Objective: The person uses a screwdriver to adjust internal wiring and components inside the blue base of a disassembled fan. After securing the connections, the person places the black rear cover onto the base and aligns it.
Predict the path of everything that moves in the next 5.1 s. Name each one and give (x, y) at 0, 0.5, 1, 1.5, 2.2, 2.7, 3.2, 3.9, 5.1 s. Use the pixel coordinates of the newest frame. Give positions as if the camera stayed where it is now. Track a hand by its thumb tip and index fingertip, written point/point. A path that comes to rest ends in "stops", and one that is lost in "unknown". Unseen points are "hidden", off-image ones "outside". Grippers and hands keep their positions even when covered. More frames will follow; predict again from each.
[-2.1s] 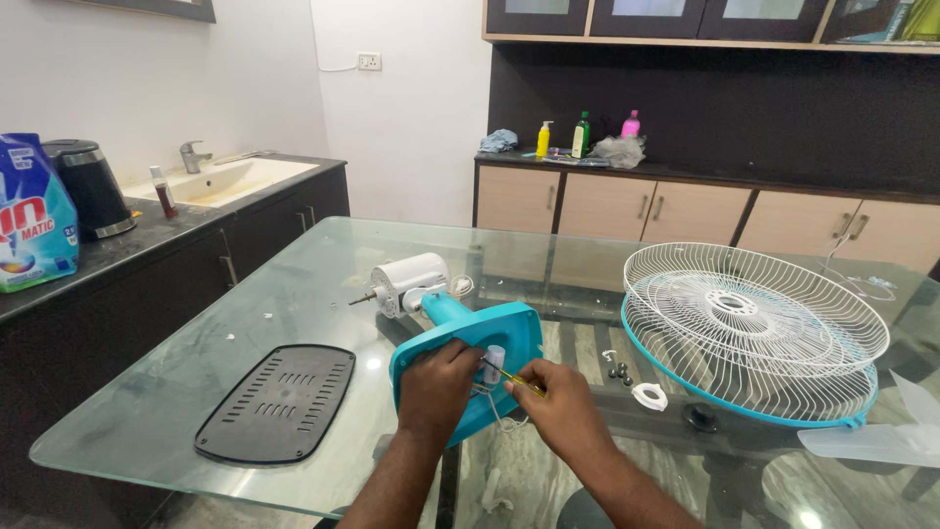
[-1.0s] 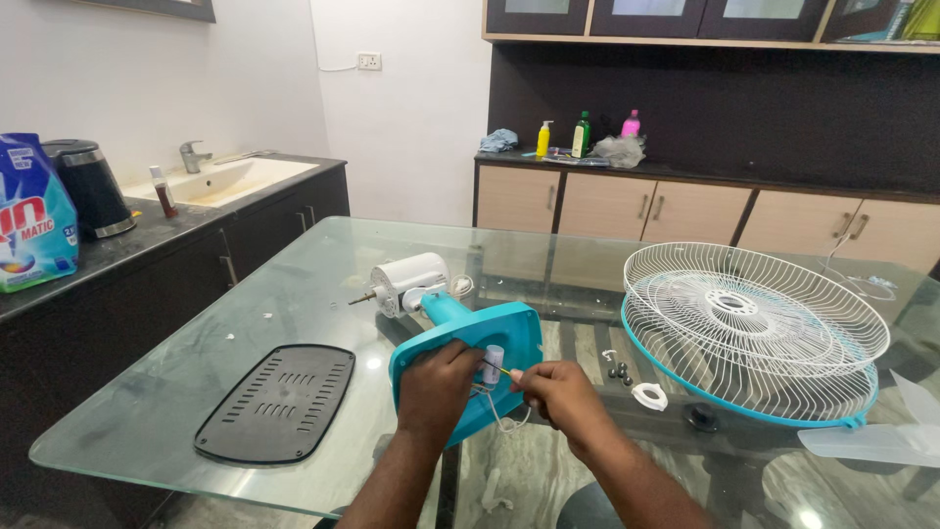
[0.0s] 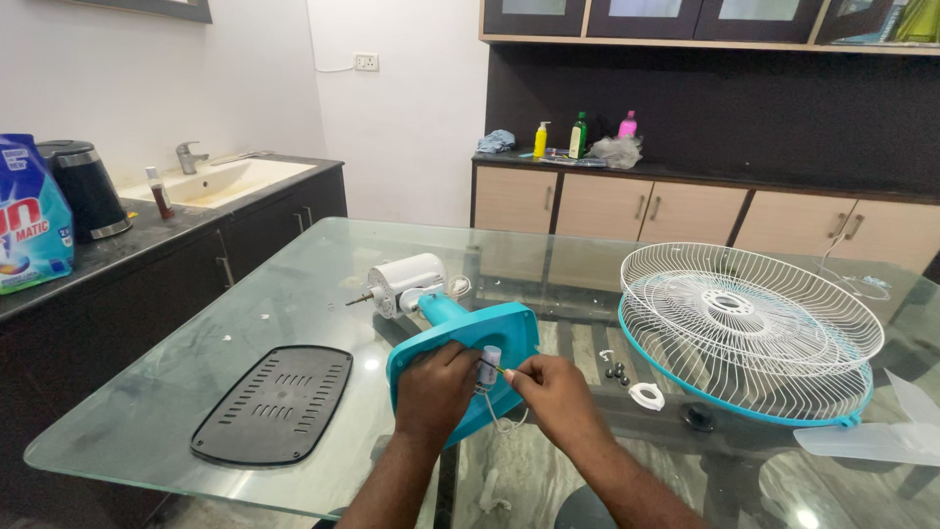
right hand: (508, 375)/(517, 388) (510, 384)/(520, 377) (507, 380)/(517, 379) (503, 371)/(511, 394) (505, 386)/(510, 372) (501, 382)/(510, 381) (498, 390)/(511, 372) (504, 378)/(514, 380) (504, 380)/(506, 364)

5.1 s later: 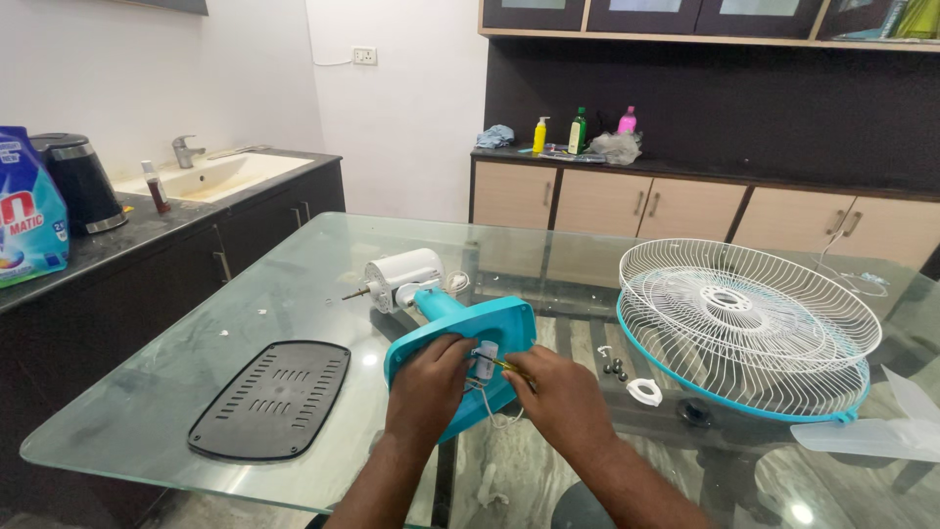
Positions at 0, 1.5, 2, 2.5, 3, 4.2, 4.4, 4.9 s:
left hand: (469, 363)/(473, 343) (425, 345)/(428, 329) (424, 377)/(423, 366) (424, 377)/(429, 368) (438, 385)/(432, 370) (427, 380)/(436, 377) stops
right hand: (504, 376)/(505, 360) (515, 371)/(521, 380) (509, 382)/(520, 377) (513, 372)/(519, 377) (518, 374)/(527, 367) (527, 359)/(528, 369) (515, 369)/(522, 366) (512, 372)/(525, 375)

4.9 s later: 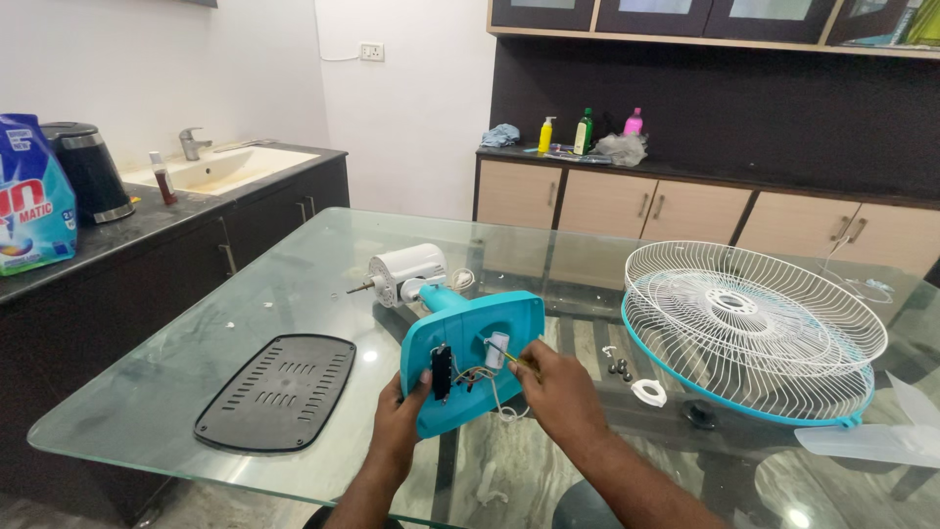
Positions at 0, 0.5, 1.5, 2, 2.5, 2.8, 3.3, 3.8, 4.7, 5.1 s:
right hand: (514, 368)/(526, 371) (523, 355)/(519, 375) (511, 358)/(518, 365) (514, 351)/(519, 358) (516, 363)/(521, 353) (518, 365)/(522, 355) (517, 363)/(521, 348) (513, 367)/(525, 357) (518, 362)/(531, 355) (516, 375)/(519, 359)

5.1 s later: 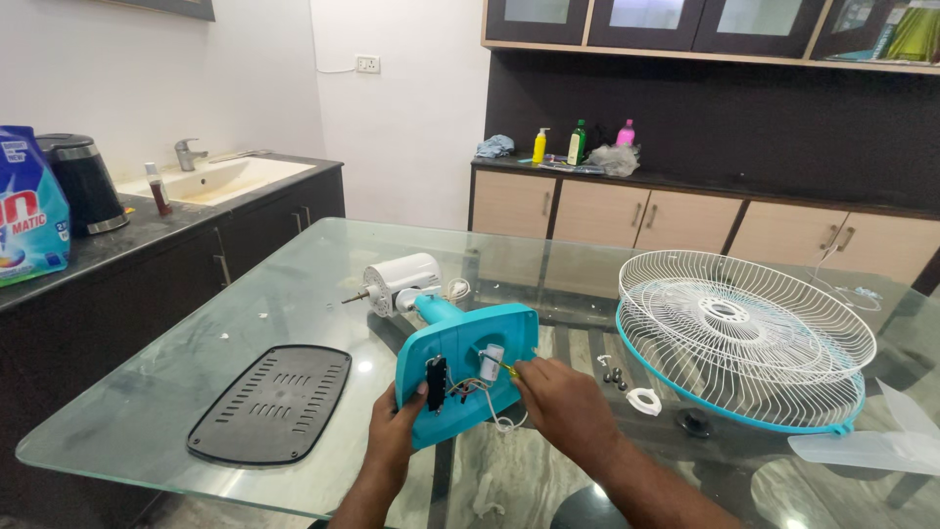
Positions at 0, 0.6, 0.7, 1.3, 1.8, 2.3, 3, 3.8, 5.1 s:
right hand: (512, 385)/(515, 369) (510, 367)/(516, 371) (512, 364)/(518, 372) (511, 378)/(518, 367) (507, 379)/(515, 367) (508, 366)/(511, 374) (506, 386)/(514, 375) (508, 367)/(510, 377) (502, 365)/(509, 373)

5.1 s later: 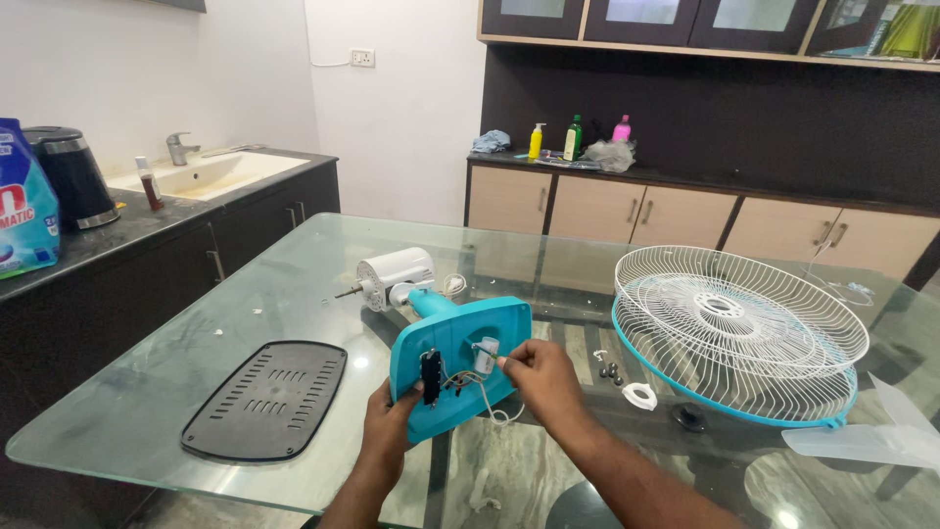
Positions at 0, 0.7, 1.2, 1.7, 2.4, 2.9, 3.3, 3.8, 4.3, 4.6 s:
yellow-handled screwdriver: (505, 363) (518, 366) (509, 349) (503, 339) (509, 352) (513, 368) (513, 371) (512, 370) (507, 365) (504, 365)
right hand: (499, 360)/(506, 367) (495, 375)/(504, 374) (487, 361)/(499, 349) (495, 349)/(498, 328) (500, 358)/(505, 330) (512, 381)/(511, 363) (510, 379)/(517, 367) (510, 377)/(514, 371) (506, 377)/(516, 368) (501, 376)/(517, 374)

